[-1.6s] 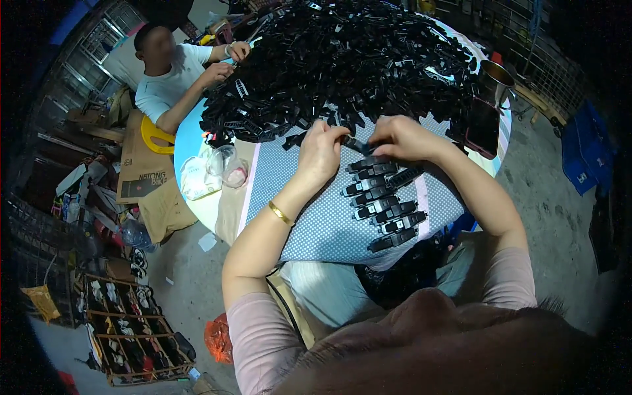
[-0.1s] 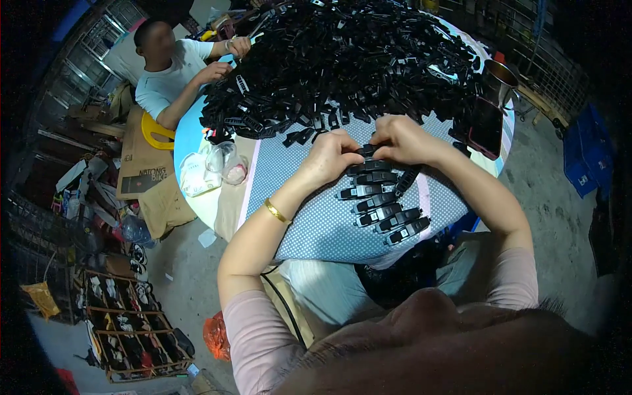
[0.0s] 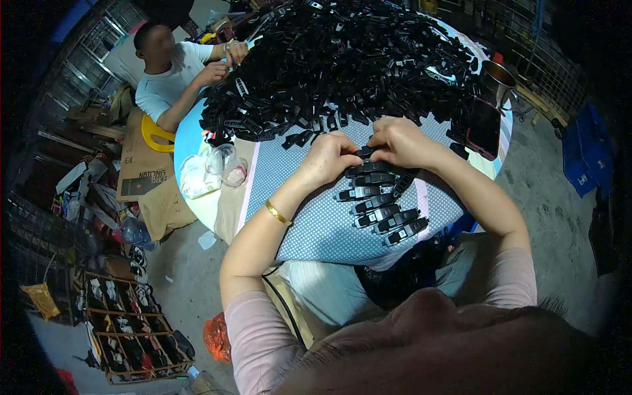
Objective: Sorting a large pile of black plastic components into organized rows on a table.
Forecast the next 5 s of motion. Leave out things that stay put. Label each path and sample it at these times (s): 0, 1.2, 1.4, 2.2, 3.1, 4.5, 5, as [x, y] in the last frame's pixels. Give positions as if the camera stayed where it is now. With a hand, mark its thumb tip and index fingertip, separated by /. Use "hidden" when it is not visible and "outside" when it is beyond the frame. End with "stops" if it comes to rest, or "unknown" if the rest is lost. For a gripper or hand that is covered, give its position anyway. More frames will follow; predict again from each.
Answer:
black plastic buckle: [365, 154] [374, 186] stops
black plastic buckle: hidden hidden hidden [370, 149] [379, 175] stops
left hand: [356, 162]/[353, 152] [293, 109]/[293, 101] [298, 108]/[300, 101] [358, 160]/[352, 151] [339, 127]/[340, 116] [354, 156]/[355, 138] [342, 145]/[345, 133]
right hand: [374, 159]/[371, 144] [379, 151]/[378, 136] [377, 146]/[374, 131] [386, 149]/[384, 135] [369, 127]/[359, 117] [381, 156]/[376, 144] [380, 162]/[373, 152]

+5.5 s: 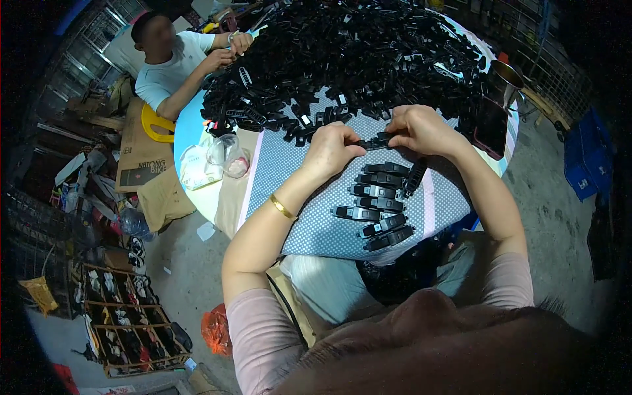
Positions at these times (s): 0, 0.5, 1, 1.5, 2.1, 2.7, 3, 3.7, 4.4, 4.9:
black plastic buckle: [373, 143] [373, 157] [378, 163] stops
black plastic buckle: hidden hidden hidden [370, 139] [377, 137] [380, 150] stops
left hand: [361, 153]/[354, 141] [362, 138]/[355, 133] [299, 113]/[286, 113] [364, 143]/[362, 131] [361, 145]/[358, 134] [312, 143]/[295, 114] [333, 125]/[320, 113] [317, 121]/[309, 105] [363, 138]/[357, 134] [353, 148]/[351, 131]
right hand: [392, 145]/[391, 132] [388, 157]/[389, 147] [381, 120]/[381, 109] [380, 115]/[374, 113] [392, 142]/[390, 126] [391, 148]/[392, 140] [407, 107]/[407, 96] [406, 110]/[404, 101] [401, 127]/[393, 119] [389, 151]/[378, 142]

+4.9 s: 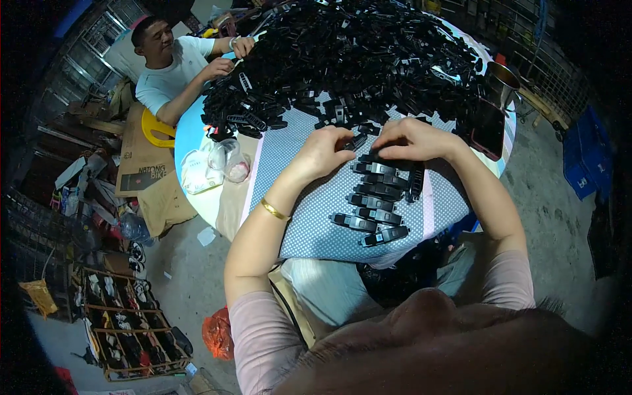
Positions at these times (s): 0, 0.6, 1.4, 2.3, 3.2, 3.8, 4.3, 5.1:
black plastic buckle: [354, 142] [367, 143] [373, 146] [393, 182] stops
black plastic buckle: hidden hidden hidden hidden [357, 146] [369, 149] [371, 172] [373, 175]
left hand: [351, 152]/[349, 135] [360, 156]/[356, 141] [362, 155]/[357, 147] [338, 129]/[332, 118] [352, 144]/[354, 133] [359, 158]/[353, 148] [285, 98]/[262, 94] [340, 100]/[328, 89]
right hand: [386, 155]/[376, 146] [378, 150]/[370, 134] [385, 152]/[381, 140] [377, 143]/[369, 131] [380, 159]/[375, 147] [378, 156]/[376, 140] [382, 169]/[380, 160] [390, 126]/[391, 108]

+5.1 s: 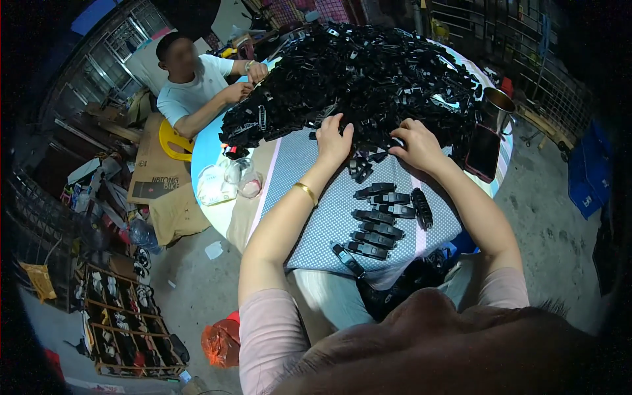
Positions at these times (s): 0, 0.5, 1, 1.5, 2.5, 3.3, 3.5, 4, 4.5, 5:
black plastic buckle: hidden hidden hidden [364, 171] [376, 175] [372, 178] [373, 178] [372, 189] [370, 194] [370, 194]
left hand: [348, 127]/[338, 117] [344, 149]/[330, 137] [337, 152]/[328, 144] [361, 181]/[361, 170] [366, 186]/[368, 170] [368, 189]/[361, 177] [366, 188]/[359, 178] [360, 177]/[351, 166] [330, 154]/[323, 149] [328, 158]/[319, 131]
right hand: [393, 152]/[394, 135] [379, 170]/[376, 153] [372, 183]/[371, 174] [384, 170]/[379, 161] [395, 175]/[393, 163] [388, 184]/[384, 170] [394, 184]/[390, 170] [381, 177]/[383, 170] [392, 161]/[391, 147] [375, 183]/[364, 173]

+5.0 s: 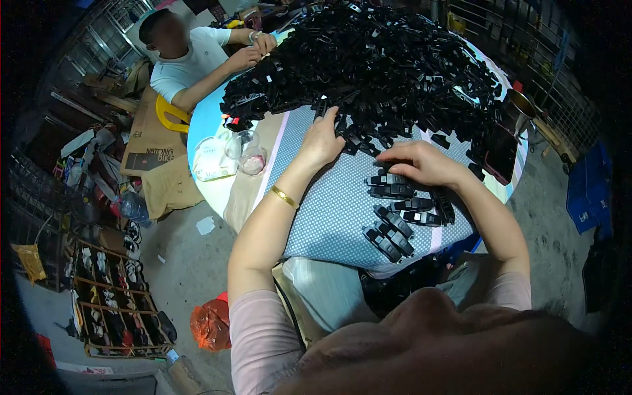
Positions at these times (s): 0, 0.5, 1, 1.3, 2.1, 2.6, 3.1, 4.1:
black plastic buckle: hidden [330, 111] [384, 163] [389, 161] [388, 181] stops
black plastic buckle: hidden hidden hidden hidden hidden [325, 107] [375, 152] [384, 155]
left hand: [339, 138]/[332, 109] [340, 117]/[321, 91] [381, 167]/[374, 156] [378, 167]/[370, 157] [364, 143]/[359, 133] [323, 117]/[314, 112] [367, 139]/[375, 141] [377, 167]/[373, 156]
right hand: [391, 170]/[380, 159] [396, 167]/[390, 153] [401, 165]/[399, 150] [402, 165]/[402, 152] [423, 137]/[427, 124] [429, 139]/[426, 127] [413, 166]/[410, 154] [391, 166]/[392, 151]

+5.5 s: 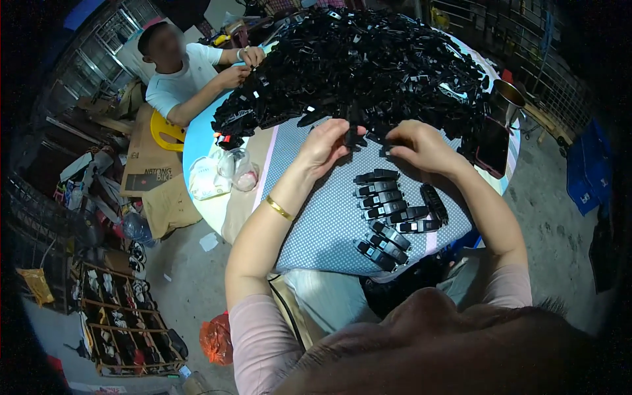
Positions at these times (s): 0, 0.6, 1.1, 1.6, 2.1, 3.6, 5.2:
black plastic buckle: [376, 177] [376, 177] [376, 177] [376, 177] [376, 177] [376, 177] [373, 201]
black plastic buckle: [353, 136] [375, 157] [379, 163] [381, 173] [381, 173] [381, 173] [390, 193]
black plastic buckle: hidden hidden hidden hidden [374, 155] [397, 171] [403, 190]
left hand: [344, 124]/[351, 124] [365, 162]/[363, 151] [370, 168]/[368, 162] [355, 146]/[355, 134] [359, 147]/[361, 139] [307, 116]/[301, 109] [386, 194]/[392, 180]
right hand: [393, 153]/[389, 140] [396, 160]/[391, 145] [385, 169]/[386, 159] [381, 147]/[378, 138] [393, 153]/[389, 138] [394, 137]/[391, 122] [393, 151]/[387, 140]

